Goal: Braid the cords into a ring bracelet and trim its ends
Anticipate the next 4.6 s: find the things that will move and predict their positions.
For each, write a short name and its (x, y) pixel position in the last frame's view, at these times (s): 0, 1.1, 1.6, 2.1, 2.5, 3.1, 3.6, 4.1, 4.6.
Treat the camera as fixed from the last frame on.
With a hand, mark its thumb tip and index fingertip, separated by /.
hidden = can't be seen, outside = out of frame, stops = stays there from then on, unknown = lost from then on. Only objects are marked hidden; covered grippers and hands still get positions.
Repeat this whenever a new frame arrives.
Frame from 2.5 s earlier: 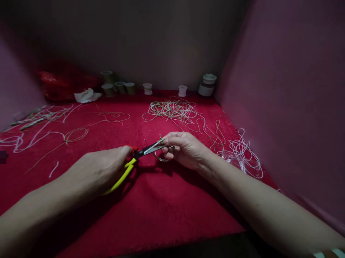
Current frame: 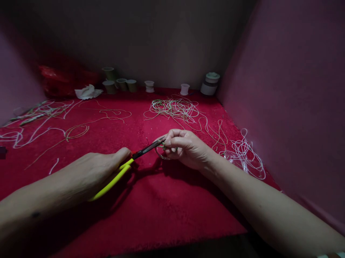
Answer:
scissors with red and yellow handles: (131, 161) (92, 138) stops
braided ring bracelet: (163, 150) (162, 148) (157, 141) (156, 142) (159, 143) (160, 147) (158, 151) (157, 148) (158, 146)
right hand: (164, 145)/(171, 143) (166, 139)/(166, 137) (171, 136)/(172, 130) (156, 145)/(160, 149) (157, 145)/(163, 147) (162, 144)/(162, 144) (158, 145)/(162, 144) (158, 149)/(160, 147) (158, 147)/(159, 146)

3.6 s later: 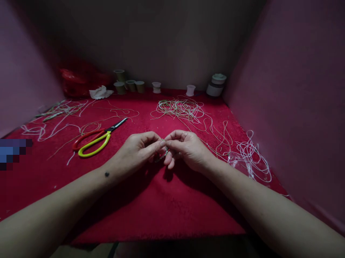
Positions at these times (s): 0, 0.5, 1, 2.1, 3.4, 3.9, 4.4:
braided ring bracelet: (164, 148) (163, 146) (163, 144) (163, 143) (164, 140) (164, 140) (168, 134)
left hand: (168, 143)/(163, 151) (165, 141)/(163, 151) (161, 137)/(159, 145) (159, 138)/(161, 130) (153, 142)/(158, 130) (154, 141)/(157, 130) (160, 140)/(159, 140)
right hand: (163, 142)/(167, 142) (163, 146)/(165, 144) (164, 144)/(165, 143) (166, 141)/(166, 144) (166, 145)/(166, 131) (168, 144)/(170, 137) (171, 136)/(175, 131)

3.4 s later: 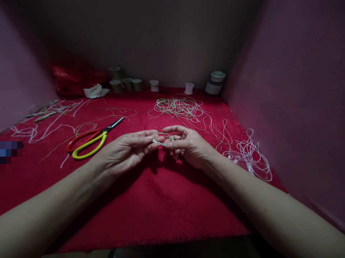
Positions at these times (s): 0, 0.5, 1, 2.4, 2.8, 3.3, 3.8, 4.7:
braided ring bracelet: (163, 140) (163, 140) (167, 134) (136, 98) stops
tangled bundle of white and olive cords: (178, 108) (178, 108) (178, 108) (169, 104) (216, 71) (226, 80) (214, 112) (213, 115)
left hand: (151, 142)/(156, 130) (152, 141)/(155, 130) (158, 140)/(157, 140) (169, 161)/(169, 166) (170, 160)/(171, 164) (170, 161)/(172, 165) (172, 160)/(171, 164) (173, 160)/(171, 164)
right hand: (165, 146)/(164, 131) (166, 144)/(168, 137) (170, 136)/(174, 131) (184, 107)/(182, 108) (230, 32)/(236, 24) (249, 39)/(256, 27) (228, 88)/(232, 86) (239, 53)/(239, 47)

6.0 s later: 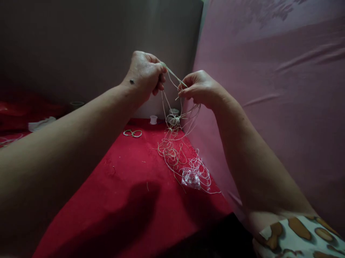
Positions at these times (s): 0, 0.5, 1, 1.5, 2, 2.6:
tangled bundle of white and olive cords: (174, 130) (174, 131) (173, 145) (177, 150) (178, 154) (179, 159)
left hand: (165, 71)/(168, 73) (143, 86)/(143, 90) (142, 121)/(141, 122) (148, 124)/(147, 125) (178, 103)/(180, 103) (175, 96)/(175, 98)
right hand: (179, 97)/(181, 93) (195, 82)/(193, 83) (218, 41)/(210, 40) outside (206, 19)/(199, 20) (192, 43)/(196, 47)

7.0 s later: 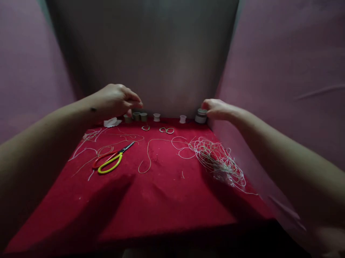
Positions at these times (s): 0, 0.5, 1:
tangled bundle of white and olive cords: (211, 152) (203, 150) (203, 150)
single olive cord: (141, 108) (149, 121) (177, 135)
left hand: (144, 105)/(142, 110) (146, 117)/(146, 121) (129, 138)/(128, 137)
right hand: (203, 114)/(200, 108) (151, 122)/(154, 127) (178, 137)/(178, 140)

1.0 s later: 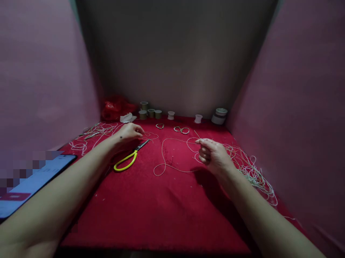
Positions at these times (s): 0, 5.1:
single olive cord: (198, 137) (199, 144)
left hand: (143, 135)/(143, 134) (58, 173)/(54, 154)

